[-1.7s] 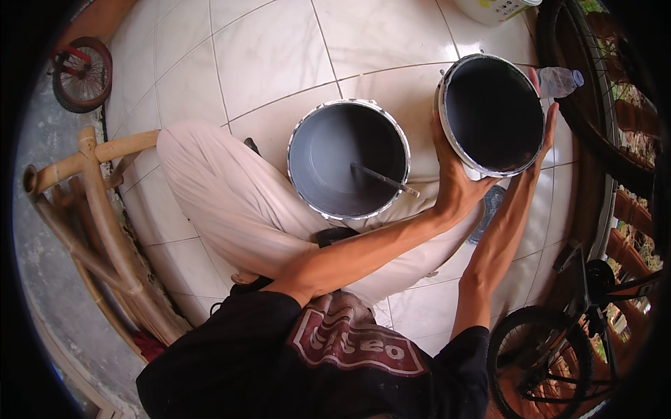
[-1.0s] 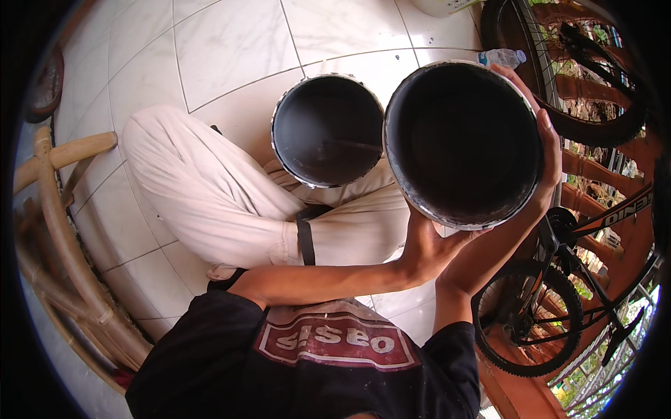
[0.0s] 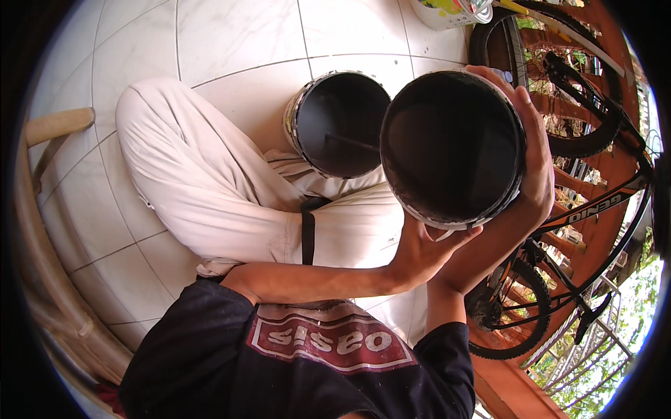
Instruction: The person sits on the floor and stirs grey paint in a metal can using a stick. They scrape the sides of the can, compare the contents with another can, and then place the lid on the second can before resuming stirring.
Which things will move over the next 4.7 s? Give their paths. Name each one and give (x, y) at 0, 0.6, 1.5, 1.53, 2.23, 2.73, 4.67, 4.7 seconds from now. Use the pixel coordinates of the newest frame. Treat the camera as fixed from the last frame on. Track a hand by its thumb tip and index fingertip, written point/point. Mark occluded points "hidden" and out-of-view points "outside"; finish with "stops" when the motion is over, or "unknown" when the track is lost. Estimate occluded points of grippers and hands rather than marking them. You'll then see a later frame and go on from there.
green and white paint can: (452, 150) (443, 141) (476, 140) (476, 138) (445, 113) (441, 117) (429, 81) (429, 81)
left hand: (474, 232)/(451, 189) (472, 220)/(452, 185) (493, 238)/(467, 178) (493, 236)/(464, 174) (472, 207)/(434, 143) (464, 205)/(433, 144) (420, 181)/(412, 151) (423, 186)/(417, 156)
right hand: (532, 94)/(475, 78) (512, 73)/(459, 66) (532, 104)/(488, 87) (531, 105)/(488, 88) (495, 83)/(472, 73) (476, 79)/(456, 72) (429, 195)/(427, 198) (427, 193)/(426, 196)

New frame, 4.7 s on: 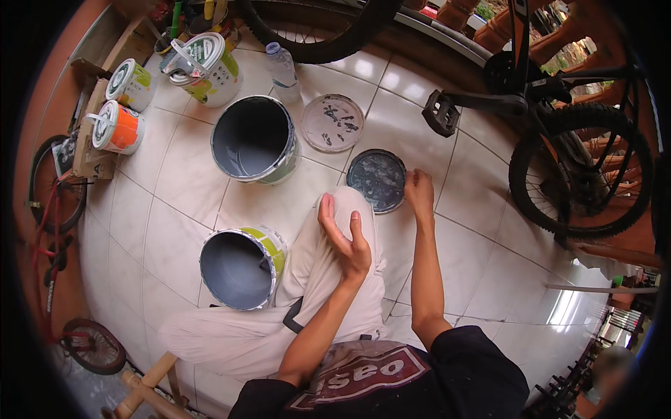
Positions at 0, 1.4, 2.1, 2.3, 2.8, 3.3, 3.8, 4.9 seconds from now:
white printed can lid with dark underside: (376, 180) (270, 122) (248, 130) (244, 131) (272, 119) (262, 126) (265, 125) (251, 130)
left hand: (347, 214)/(321, 197) outside (161, 330)/(162, 307) (149, 283)/(151, 268) (169, 221)/(171, 215) (255, 135)/(227, 149) (255, 137)/(223, 151) (191, 241)/(204, 229)
right hand: (408, 171)/(414, 170) (300, 147)/(291, 135) (261, 165)/(257, 158) (242, 143)/(243, 134) (228, 103)/(236, 79) (243, 95)/(253, 73) (220, 83)/(229, 61) (272, 250)/(277, 233)

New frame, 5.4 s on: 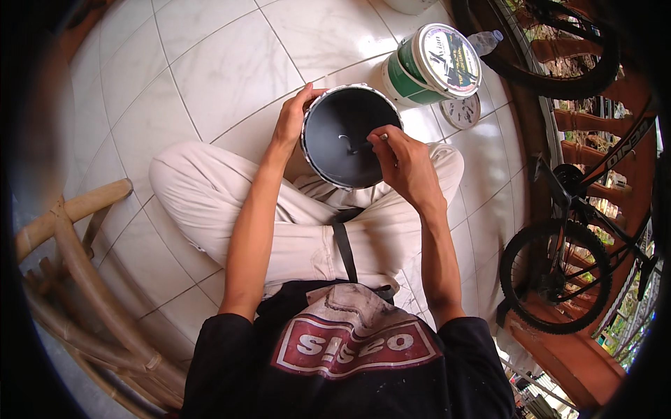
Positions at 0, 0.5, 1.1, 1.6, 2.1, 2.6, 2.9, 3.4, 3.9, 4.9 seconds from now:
stirring stick: (368, 144) (359, 120) (347, 133) (383, 118) (348, 142) (376, 119) (365, 116) (354, 148) (372, 131) (377, 125)
left hand: (307, 83)/(329, 93) (312, 85)/(339, 89) (313, 84)/(339, 91) (312, 90)/(332, 94) (312, 90)/(334, 92) (301, 87)/(321, 88) (293, 83)/(309, 83) (277, 94)/(288, 88) (313, 102)/(322, 95) unknown
right hand: (376, 138)/(375, 131) (374, 128)/(376, 123) (365, 127)/(365, 126) (376, 118)/(376, 118) (364, 127)/(365, 131) (379, 116)/(381, 115) (378, 113)/(380, 118) (365, 116)/(366, 118) (372, 127)/(376, 130) (373, 125)/(377, 125)

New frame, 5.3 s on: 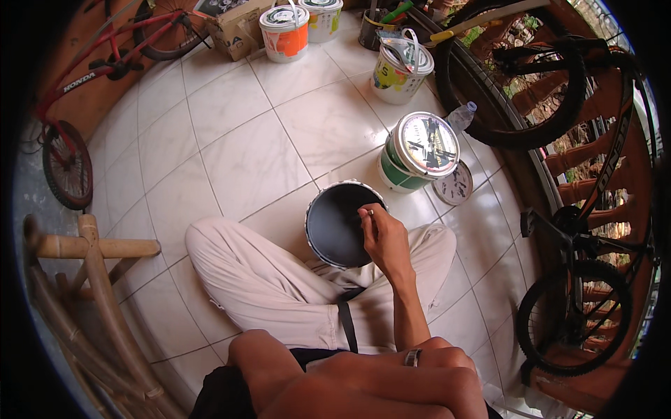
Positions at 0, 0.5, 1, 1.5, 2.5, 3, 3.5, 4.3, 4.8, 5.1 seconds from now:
stirring stick: (365, 214) (366, 212) (363, 204) (345, 229) (381, 219) (355, 215) (373, 219) (348, 232) (355, 202) (340, 211)
left hand: outside (251, 409)/outside (293, 164)/(299, 166) (313, 178)/(313, 180) (316, 177)/(315, 179) (342, 153)/(339, 151) (429, 143)/(425, 141) (294, 202)/(300, 199) (305, 181)/(304, 180) (305, 180)/(304, 179)
right hand: (361, 213)/(363, 214) (365, 210)/(365, 208) (363, 201)/(365, 204) (359, 212)/(357, 216) (386, 203)/(384, 205) (375, 211)/(369, 205) (371, 210)/(368, 207) (358, 221)/(358, 219) (365, 207)/(367, 205) (356, 212)/(357, 210)

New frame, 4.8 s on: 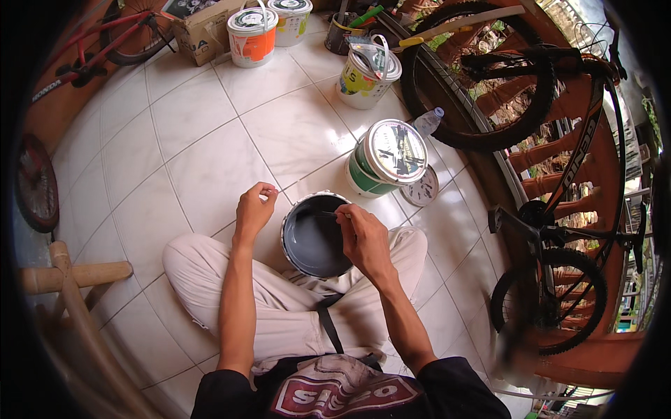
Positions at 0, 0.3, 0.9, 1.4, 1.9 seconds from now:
stirring stick: (330, 214) (316, 224) (323, 243) (306, 235) (336, 241)
left hand: (276, 192)/(274, 190) (275, 191)/(274, 190) (187, 218)/(191, 205) (123, 227)/(127, 220) (246, 113)/(244, 113)
right hand: (341, 219)/(343, 216) (332, 224)/(333, 222) (330, 220)/(330, 220) (310, 221)/(312, 219) (349, 240)/(343, 233)

